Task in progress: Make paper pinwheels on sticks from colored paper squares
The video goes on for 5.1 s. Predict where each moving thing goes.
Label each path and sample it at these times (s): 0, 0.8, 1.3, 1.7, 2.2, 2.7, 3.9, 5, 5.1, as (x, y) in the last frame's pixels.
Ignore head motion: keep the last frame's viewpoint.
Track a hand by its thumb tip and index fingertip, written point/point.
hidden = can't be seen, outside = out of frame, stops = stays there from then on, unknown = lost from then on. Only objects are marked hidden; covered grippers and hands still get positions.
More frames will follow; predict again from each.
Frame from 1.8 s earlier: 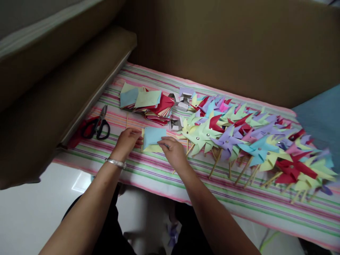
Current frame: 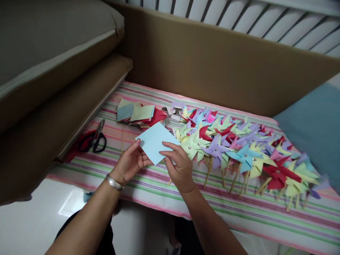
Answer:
light blue pinwheel paper: (157, 142) (146, 141) (158, 137) (142, 147) (140, 147) (142, 147) (149, 145) (150, 152) (152, 152)
left hand: (142, 140)/(150, 140) (143, 142)/(144, 139) (140, 140)/(147, 140) (142, 148)/(143, 145) (139, 146)/(142, 143) (140, 146)/(144, 144) (151, 147)/(149, 145) (154, 155)/(153, 152) (152, 155)/(152, 153)
right hand: (167, 156)/(160, 154) (160, 152)/(162, 143) (169, 148)/(167, 146) (152, 160)/(146, 157) (157, 160)/(151, 155) (157, 160)/(149, 158) (150, 159)/(149, 160) (157, 154)/(158, 148) (159, 153)/(163, 140)

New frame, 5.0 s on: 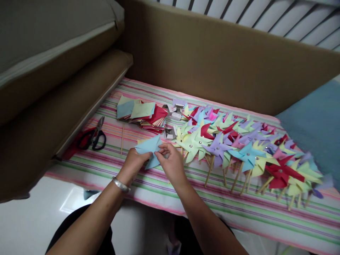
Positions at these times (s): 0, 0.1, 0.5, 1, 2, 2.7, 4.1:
light blue pinwheel paper: (150, 150) (152, 151) (153, 158) (155, 154) (137, 143) (147, 148) (154, 161)
left hand: (154, 153)/(153, 150) (152, 154)/(152, 151) (153, 158)/(154, 156) (154, 154)/(154, 153) (137, 142)/(136, 140) (147, 151)/(147, 150) (151, 163)/(151, 164)
right hand: (157, 152)/(159, 147) (159, 151)/(163, 138) (155, 157)/(159, 139) (156, 153)/(162, 140) (155, 157)/(150, 147) (152, 157)/(150, 158) (158, 157)/(161, 138)

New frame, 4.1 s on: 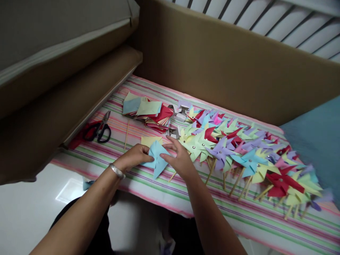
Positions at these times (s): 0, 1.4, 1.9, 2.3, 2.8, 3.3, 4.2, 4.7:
light blue pinwheel paper: (157, 158) (155, 147) (145, 143) (151, 147) (153, 151) (154, 150) (162, 155) (158, 153)
left hand: (155, 159)/(155, 161) (154, 145)/(153, 144) (143, 141)/(144, 139) (152, 148)/(152, 145) (155, 152)/(155, 149) (156, 153)/(155, 152) (159, 150)/(159, 146) (160, 150)/(161, 147)
right hand: (162, 154)/(165, 136) (162, 147)/(169, 136) (157, 156)/(149, 154) (156, 154)/(154, 154) (158, 154)/(157, 155) (158, 154)/(157, 155) (164, 152)/(166, 139) (161, 149)/(165, 139)

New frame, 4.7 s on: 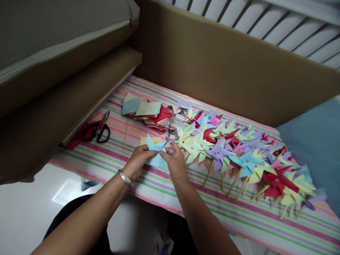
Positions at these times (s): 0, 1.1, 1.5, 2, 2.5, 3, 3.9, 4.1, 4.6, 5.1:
light blue pinwheel paper: (158, 153) (144, 145) (143, 145) (145, 146) (151, 149) (152, 150) (152, 150) (153, 150) (155, 154) (127, 132)
left hand: (160, 151)/(160, 148) (144, 145)/(145, 144) (143, 144)/(143, 142) (146, 146)/(146, 144) (153, 151)/(152, 148) (153, 153)/(155, 150) (152, 151)/(152, 148) (152, 151)/(153, 147) (157, 153)/(158, 150) (127, 134)/(127, 132)
right hand: (160, 149)/(164, 140) (152, 158)/(149, 156) (156, 159)/(149, 154) (154, 157)/(149, 157) (156, 154)/(154, 154) (156, 154)/(155, 155) (164, 149)/(171, 138) (161, 151)/(165, 140) (156, 153)/(162, 141) (173, 138)/(168, 137)

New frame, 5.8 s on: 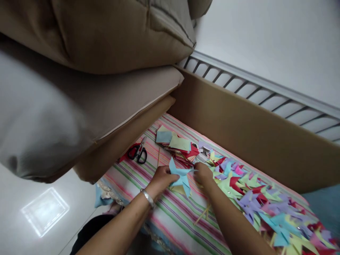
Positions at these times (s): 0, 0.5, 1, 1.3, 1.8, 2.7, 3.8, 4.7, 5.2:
light blue pinwheel paper: (181, 176) (175, 169) (171, 165) (164, 160) (160, 155) (160, 156) (165, 158) (189, 171) (191, 174)
left hand: (180, 178)/(180, 176) (174, 170)/(174, 169) (173, 166)/(172, 164) (166, 161)/(165, 159) (162, 156)/(159, 155) (161, 156)/(159, 155) (165, 159)/(163, 157) (194, 173)/(191, 170) (196, 177)/(194, 173)
right hand: (198, 170)/(194, 169) (198, 168)/(195, 166) (197, 168)/(194, 166) (198, 167)/(195, 165) (171, 179)/(168, 177) (166, 178)/(162, 178) (163, 179)/(159, 180) (196, 178)/(192, 177) (194, 178)/(191, 177)

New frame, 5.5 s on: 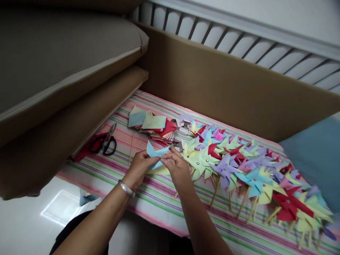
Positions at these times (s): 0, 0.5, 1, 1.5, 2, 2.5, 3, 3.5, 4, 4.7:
light blue pinwheel paper: (158, 155) (159, 156) (158, 155) (158, 155) (159, 157) (160, 157) (159, 158) (159, 157) (146, 154) (121, 158)
left hand: (161, 157)/(161, 153) (162, 158)/(161, 154) (161, 157)/(161, 153) (161, 157)/(161, 154) (163, 160)/(162, 155) (164, 161)/(163, 155) (163, 160)/(163, 156) (163, 160)/(161, 153) (149, 154)/(147, 152) (121, 158)/(122, 157)
right hand: (162, 158)/(160, 157) (162, 159)/(161, 157) (162, 159)/(161, 158) (162, 159)/(161, 159) (163, 160)/(164, 159) (164, 158)/(164, 159) (163, 160)/(164, 159) (162, 158)/(165, 158) (168, 152)/(169, 148) (139, 145)/(140, 148)

